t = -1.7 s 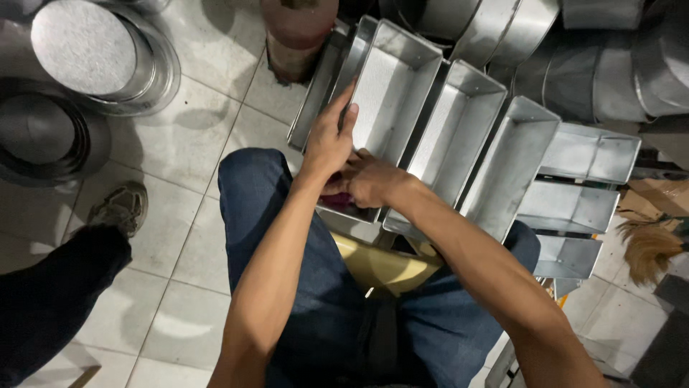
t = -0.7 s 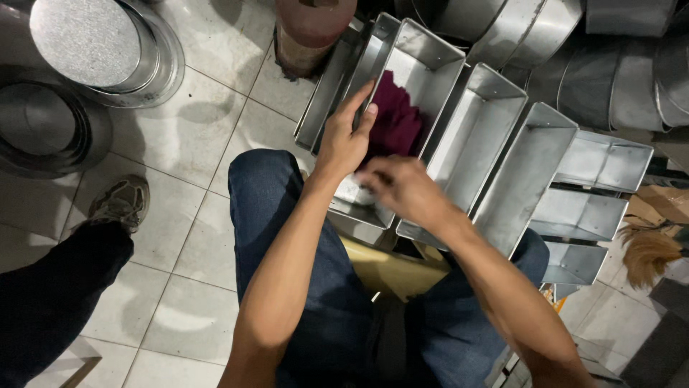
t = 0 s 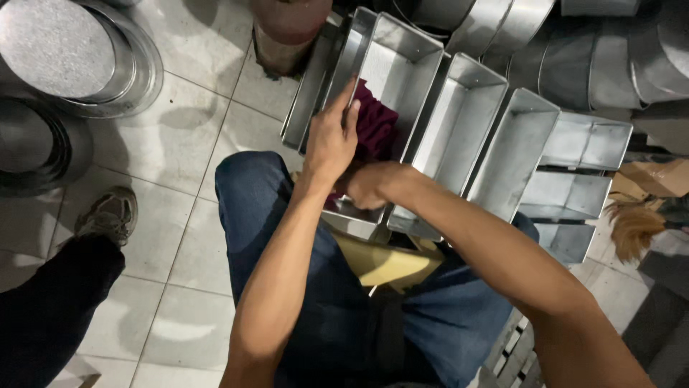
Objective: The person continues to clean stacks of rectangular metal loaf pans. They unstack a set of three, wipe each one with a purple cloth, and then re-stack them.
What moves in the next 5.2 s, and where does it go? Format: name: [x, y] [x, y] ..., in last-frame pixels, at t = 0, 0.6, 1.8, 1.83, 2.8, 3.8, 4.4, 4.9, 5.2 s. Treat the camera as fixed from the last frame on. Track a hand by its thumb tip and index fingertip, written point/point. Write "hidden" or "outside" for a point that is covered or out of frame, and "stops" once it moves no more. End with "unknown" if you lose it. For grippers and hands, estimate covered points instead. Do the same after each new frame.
strapped set of three metal loaf pans: [450, 145] [452, 144] [455, 147] [454, 146] [455, 156] [455, 155] [435, 152] [445, 154] [447, 155]
purple cloth: [371, 131] [372, 134] [369, 155] [367, 155] [364, 160] [361, 160] [386, 85] [356, 160] [374, 109]
left hand: [361, 108]/[361, 82] [361, 108]/[359, 85] [363, 107]/[361, 86] [363, 107]/[361, 87] [362, 104]/[365, 77] [324, 100]/[344, 75] [319, 108]/[318, 91] [298, 97]/[336, 77] [343, 94]/[341, 84]
right hand: [355, 208]/[363, 204] [323, 193]/[326, 193] [359, 212]/[352, 203] [350, 219]/[348, 210] [323, 201]/[327, 199] [347, 159]/[357, 144] [386, 71]/[382, 59] [334, 164]/[330, 157] [380, 88]/[383, 80]

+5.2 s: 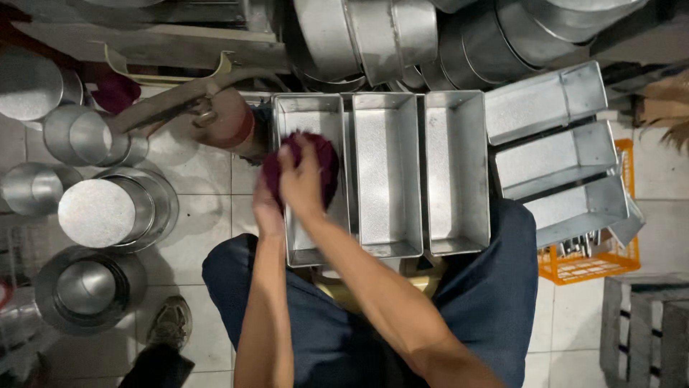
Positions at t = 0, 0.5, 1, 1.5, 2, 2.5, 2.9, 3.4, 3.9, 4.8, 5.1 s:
strapped set of three metal loaf pans: [388, 176] [376, 178] [373, 177] [368, 184] [377, 180] [375, 186] [385, 180] [387, 172] [413, 165] [422, 193] [457, 200]
purple cloth: [304, 167] [285, 112] [287, 104] [291, 118] [311, 131] [325, 67] [303, 98] [503, 133] [582, 139] [558, 192] [606, 193]
left hand: [268, 170]/[275, 158] [288, 188]/[280, 159] [286, 193]/[278, 153] [287, 192]/[277, 157] [293, 191]/[285, 158] [289, 193]/[281, 165] [291, 194]/[284, 168] [290, 172]/[286, 175] [276, 199]/[247, 173] [305, 256]/[292, 243] [318, 287]/[269, 215]
right hand: [284, 156]/[294, 145] [317, 120]/[279, 75] [307, 115]/[289, 71] [306, 131]/[291, 129] [305, 162]/[319, 161] [332, 67]/[334, 51] [318, 114]/[320, 88] [496, 118]/[513, 115] [587, 146]/[607, 135] [567, 193]/[546, 164] [622, 191]/[609, 198]

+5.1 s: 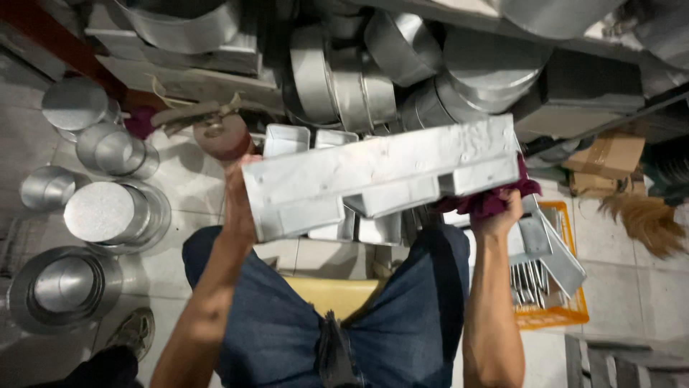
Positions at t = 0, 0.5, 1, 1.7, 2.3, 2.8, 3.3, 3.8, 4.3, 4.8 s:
strapped set of three metal loaf pans: [382, 181] [368, 181] [348, 185] [343, 180] [358, 171] [359, 184] [358, 178] [356, 179] [364, 179] [366, 179]
purple cloth: [495, 196] [533, 169] [375, 134] [328, 163] [277, 193] [397, 134] [357, 155] [387, 131] [277, 204] [415, 125]
left hand: [274, 224]/[248, 166] [276, 227]/[258, 182] [280, 220]/[250, 174] [272, 241]/[256, 188] [278, 222]/[267, 192] [271, 213]/[256, 181] [277, 217]/[261, 183] [280, 221]/[262, 183] [286, 218]/[268, 185] [290, 227]/[272, 191]
right hand: [505, 194]/[498, 200] [551, 183]/[552, 174] [375, 147]/[391, 133] [325, 176]/[333, 167] [241, 222]/[245, 190] [392, 140]/[401, 127] [334, 179]/[353, 164] [386, 152]/[396, 139] [267, 244]/[245, 208] [399, 141]/[424, 128]

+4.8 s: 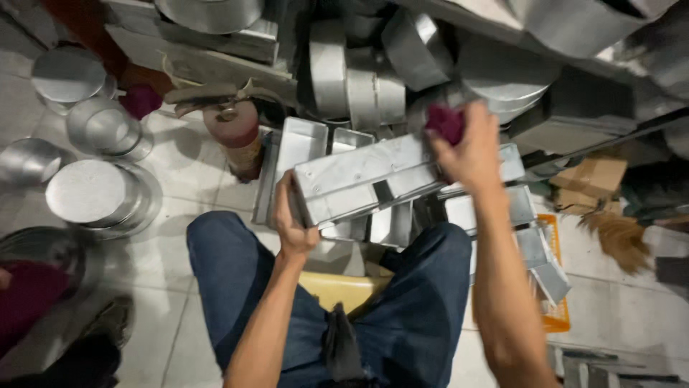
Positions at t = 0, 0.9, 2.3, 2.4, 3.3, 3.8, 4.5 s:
strapped set of three metal loaf pans: [393, 175] [374, 174] [382, 177] [384, 174] [387, 180] [380, 178] [386, 177]
purple cloth: [445, 126] [395, 142] [418, 163] [431, 153] [344, 168] [358, 163] [455, 136]
right hand: [427, 140]/[453, 129] [382, 179]/[379, 162] [414, 200]/[403, 181] [423, 193]/[415, 173] [351, 184]/[345, 143] [353, 172]/[339, 152] [467, 159]/[451, 143]

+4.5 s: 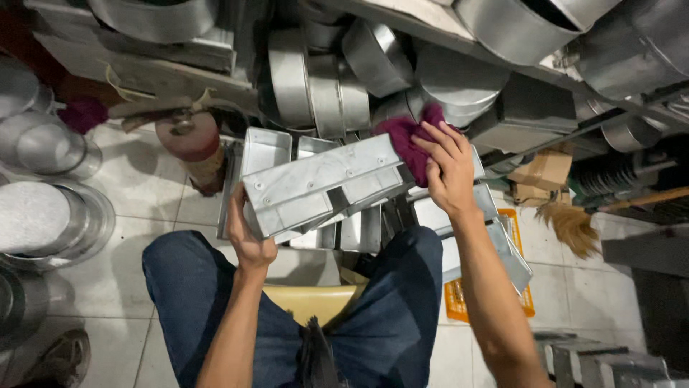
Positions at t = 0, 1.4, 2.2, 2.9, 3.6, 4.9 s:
strapped set of three metal loaf pans: [350, 185] [349, 188] [331, 179] [343, 157] [405, 200] [392, 199]
purple cloth: [415, 142] [407, 118] [480, 177] [486, 204] [496, 201] [338, 195]
left hand: [266, 222]/[254, 190] [269, 221]/[249, 188] [247, 224]/[223, 191] [262, 211]/[231, 167] [327, 231]/[298, 163] [326, 207]/[304, 158]
right hand: [427, 165]/[412, 149] [421, 138]/[420, 130] [498, 152]/[492, 152] [490, 188]/[492, 188] [429, 221]/[423, 209] [379, 196]/[362, 164]

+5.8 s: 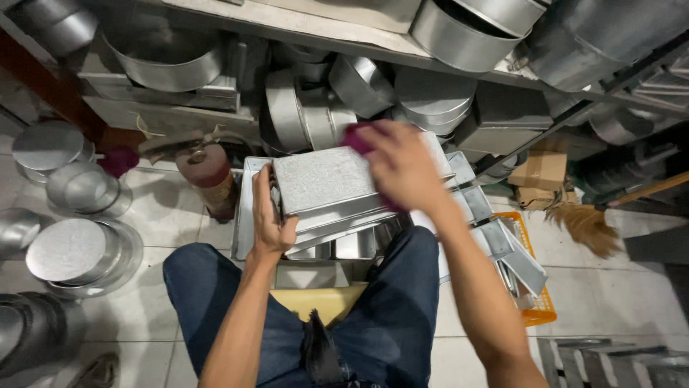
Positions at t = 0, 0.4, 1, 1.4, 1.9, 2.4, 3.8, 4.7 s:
strapped set of three metal loaf pans: [361, 194] [375, 187] [367, 197] [352, 190] [354, 159] [366, 185] [353, 200] [349, 197]
purple cloth: [368, 149] [374, 143] [442, 155] [401, 215] [459, 157] [371, 183] [310, 214] [292, 199]
left hand: [294, 225]/[276, 172] [312, 216]/[293, 166] [302, 225]/[283, 171] [294, 218]/[277, 160] [258, 217]/[248, 182] [308, 221]/[268, 178] [278, 234]/[262, 194] [276, 230]/[262, 194]
right hand: [371, 164]/[359, 139] [365, 171]/[353, 148] [449, 146]/[442, 135] [390, 207]/[410, 186] [441, 177]/[457, 161] [362, 207]/[359, 194] [331, 256]/[294, 225] [281, 237]/[267, 209]

